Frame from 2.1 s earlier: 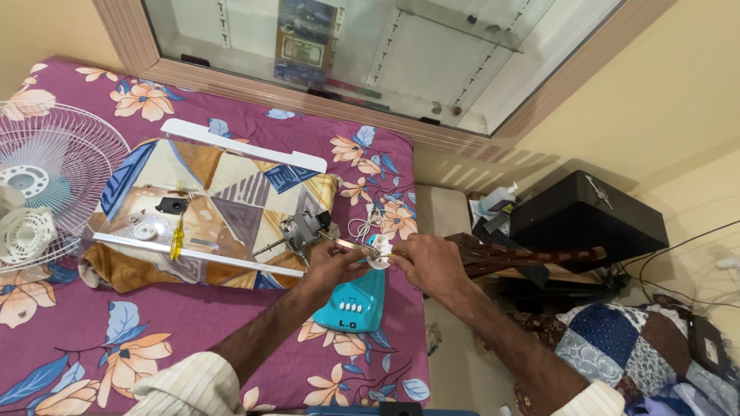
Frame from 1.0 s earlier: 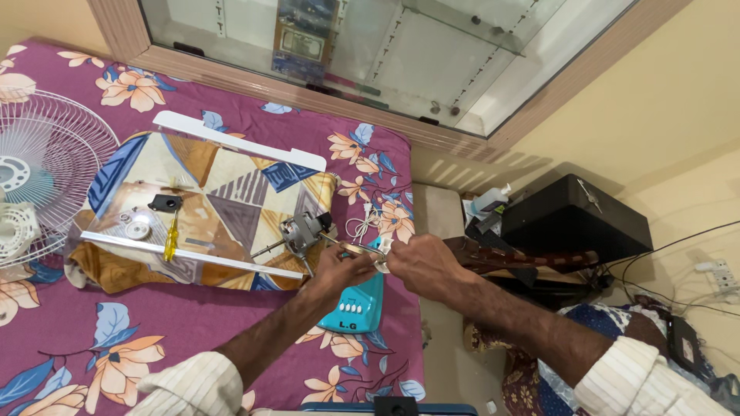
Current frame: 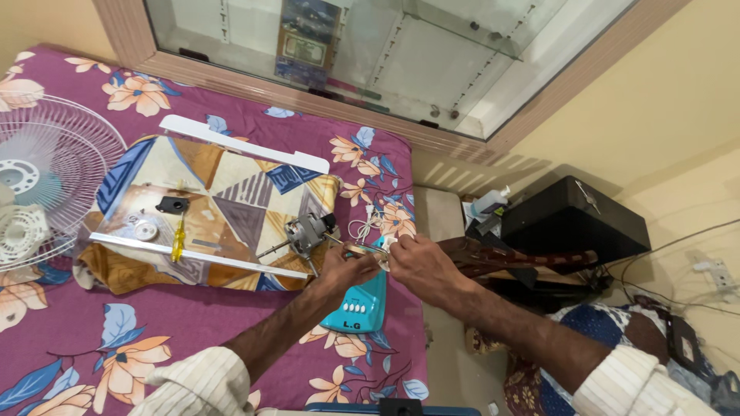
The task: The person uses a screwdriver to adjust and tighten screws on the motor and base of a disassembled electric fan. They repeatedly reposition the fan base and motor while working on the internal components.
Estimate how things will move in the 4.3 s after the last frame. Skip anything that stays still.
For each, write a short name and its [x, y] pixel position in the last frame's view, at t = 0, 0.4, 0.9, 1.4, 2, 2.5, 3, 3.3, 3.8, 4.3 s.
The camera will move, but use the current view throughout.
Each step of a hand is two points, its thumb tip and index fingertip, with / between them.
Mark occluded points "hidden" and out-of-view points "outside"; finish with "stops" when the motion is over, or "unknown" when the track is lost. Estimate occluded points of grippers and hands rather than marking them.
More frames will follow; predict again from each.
teal fan base with white neck joint: [360, 299] [359, 298] [358, 292] [358, 292] [358, 292] [358, 292] [368, 296] [371, 296] [398, 304] [406, 294]
grey metal fan motor: [308, 233] [308, 233] [308, 233] [308, 233] [308, 233] [308, 233] [320, 237] [331, 244] [313, 247] [262, 228]
small yellow-handled screwdriver: hidden hidden hidden [415, 272] [416, 268] [409, 297] hidden hidden hidden hidden
left hand: [377, 257]/[372, 258] [378, 256]/[373, 257] [361, 245]/[362, 248] [346, 254]/[347, 259] [344, 258]/[342, 259] [318, 277]/[308, 275] [332, 268]/[313, 215] [335, 270]/[318, 218] [317, 260]/[303, 252] [272, 231]/[266, 220]
right hand: [407, 266]/[405, 259] [404, 263]/[406, 262] [391, 257]/[413, 265] [406, 277]/[418, 277] [401, 271]/[407, 270] [404, 274]/[400, 282] [375, 277]/[388, 255] [369, 279]/[388, 252] [381, 270]/[396, 248] [367, 261]/[382, 238]

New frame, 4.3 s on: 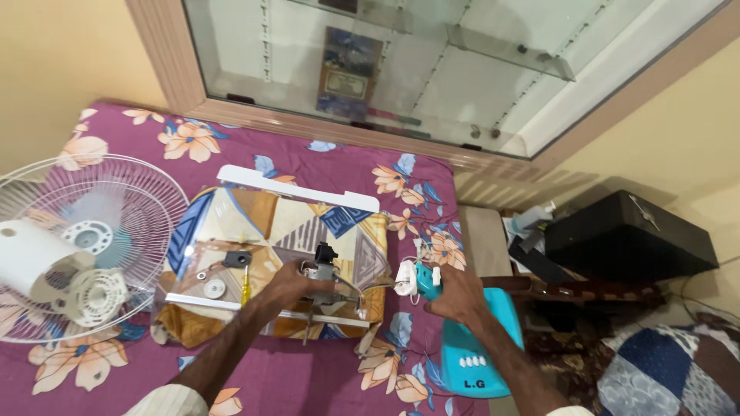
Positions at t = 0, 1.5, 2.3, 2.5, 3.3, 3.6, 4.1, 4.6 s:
teal fan base with white neck joint: [472, 340] [462, 322] [460, 320] [460, 322] [463, 316] [440, 312] [432, 303] [434, 307]
grey metal fan motor: [321, 277] [324, 277] [331, 282] [331, 277] [313, 273] [307, 288] [298, 266] [303, 265]
left hand: [337, 287]/[326, 270] [341, 270]/[337, 280] [345, 284]/[341, 288] [347, 279]/[340, 275] [326, 267]/[322, 276] [320, 281]/[291, 268] [305, 258]/[292, 253] [310, 258]/[280, 260]
right hand: [428, 306]/[441, 280] [403, 295]/[401, 267] [409, 311]/[403, 279] [409, 313]/[401, 281] [412, 302]/[409, 272] [403, 299]/[402, 260] [384, 293]/[392, 246] [390, 295]/[389, 251]

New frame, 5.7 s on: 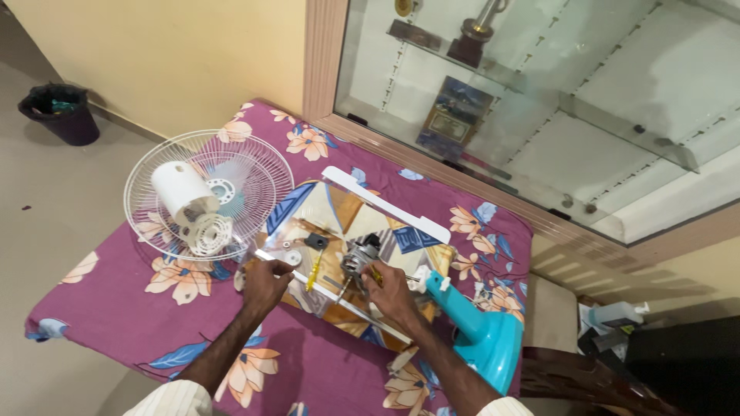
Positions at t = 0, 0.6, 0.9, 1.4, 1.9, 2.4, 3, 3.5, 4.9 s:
small yellow-handled screwdriver: [373, 275] [311, 259] [306, 254] [311, 258] [318, 264] [337, 257] [406, 287] [453, 311] [422, 291]
left hand: [293, 273]/[289, 268] [281, 248]/[281, 245] [281, 248]/[287, 245] [274, 259]/[282, 255] [274, 248]/[283, 241] [312, 243]/[319, 241] [377, 281]/[381, 268] [381, 290]/[377, 280] [382, 276]/[364, 261]
right hand: [365, 276]/[363, 271] [300, 262]/[302, 259] [295, 256]/[298, 252] [301, 262]/[304, 259] [307, 264]/[309, 261] [316, 251]/[322, 236] [384, 286]/[383, 279] [430, 311]/[429, 308] [403, 291]/[402, 287]

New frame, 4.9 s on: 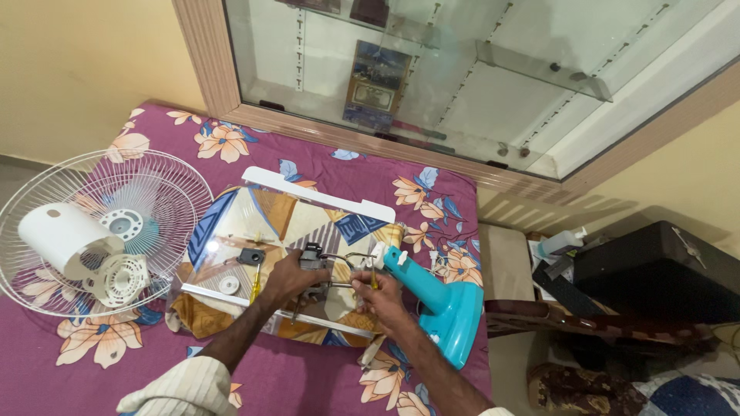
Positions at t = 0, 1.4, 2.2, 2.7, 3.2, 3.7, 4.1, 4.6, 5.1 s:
small yellow-handled screwdriver: [373, 278] [370, 277] [361, 299] [371, 289] [383, 278] [373, 278] [364, 281] [366, 279] [361, 284]
right hand: [354, 284]/[352, 280] [353, 274]/[345, 273] [343, 303]/[341, 296] [324, 317]/[326, 311] [355, 274]/[355, 269] [349, 275]/[346, 267] [339, 285]/[341, 269] [339, 283]/[343, 273] [334, 290]/[337, 279]

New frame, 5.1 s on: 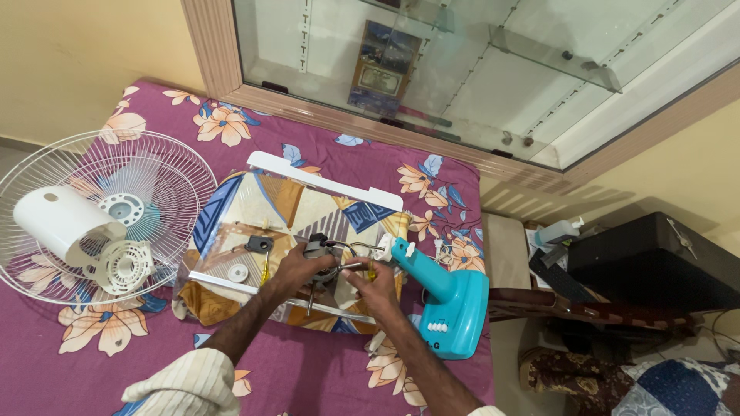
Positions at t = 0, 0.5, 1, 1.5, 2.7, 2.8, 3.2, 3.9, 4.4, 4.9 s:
teal fan base with white neck joint: [450, 302] [450, 302] [450, 302] [452, 305] [476, 292] [475, 293] [476, 278] [470, 281] [470, 302] [457, 305]
left hand: [333, 261]/[312, 252] [339, 262]/[318, 254] [339, 268]/[316, 253] [340, 268]/[318, 254] [344, 271]/[322, 250] [344, 272]/[322, 250] [345, 272]/[322, 250] [349, 261]/[325, 246] stops
right hand: [344, 276]/[347, 265] [342, 278]/[346, 269] [376, 263]/[380, 269] [397, 281]/[418, 259] [402, 281]/[412, 250] [403, 284]/[413, 249] [398, 275]/[407, 244] [401, 275]/[400, 250] [396, 288]/[399, 257] [385, 291]/[388, 257]

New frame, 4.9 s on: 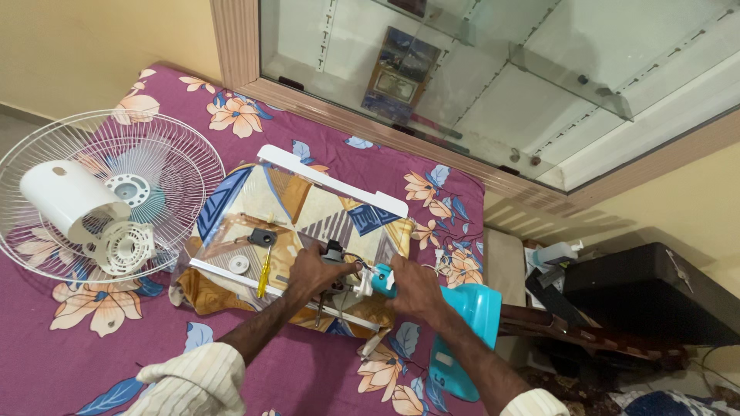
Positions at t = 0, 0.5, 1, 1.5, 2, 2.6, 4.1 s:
teal fan base with white neck joint: [462, 321] [461, 341] [454, 343] [458, 325] [459, 326] [453, 324] [448, 308]
grey metal fan motor: [334, 267] [346, 265] [341, 259] [336, 249] [337, 262] [332, 273] [332, 268]
left hand: [358, 268]/[330, 258] [366, 275]/[333, 245] [365, 270]/[331, 239] [356, 253]/[324, 235] [354, 267]/[330, 249] [343, 274]/[327, 257] [334, 267]/[323, 249]

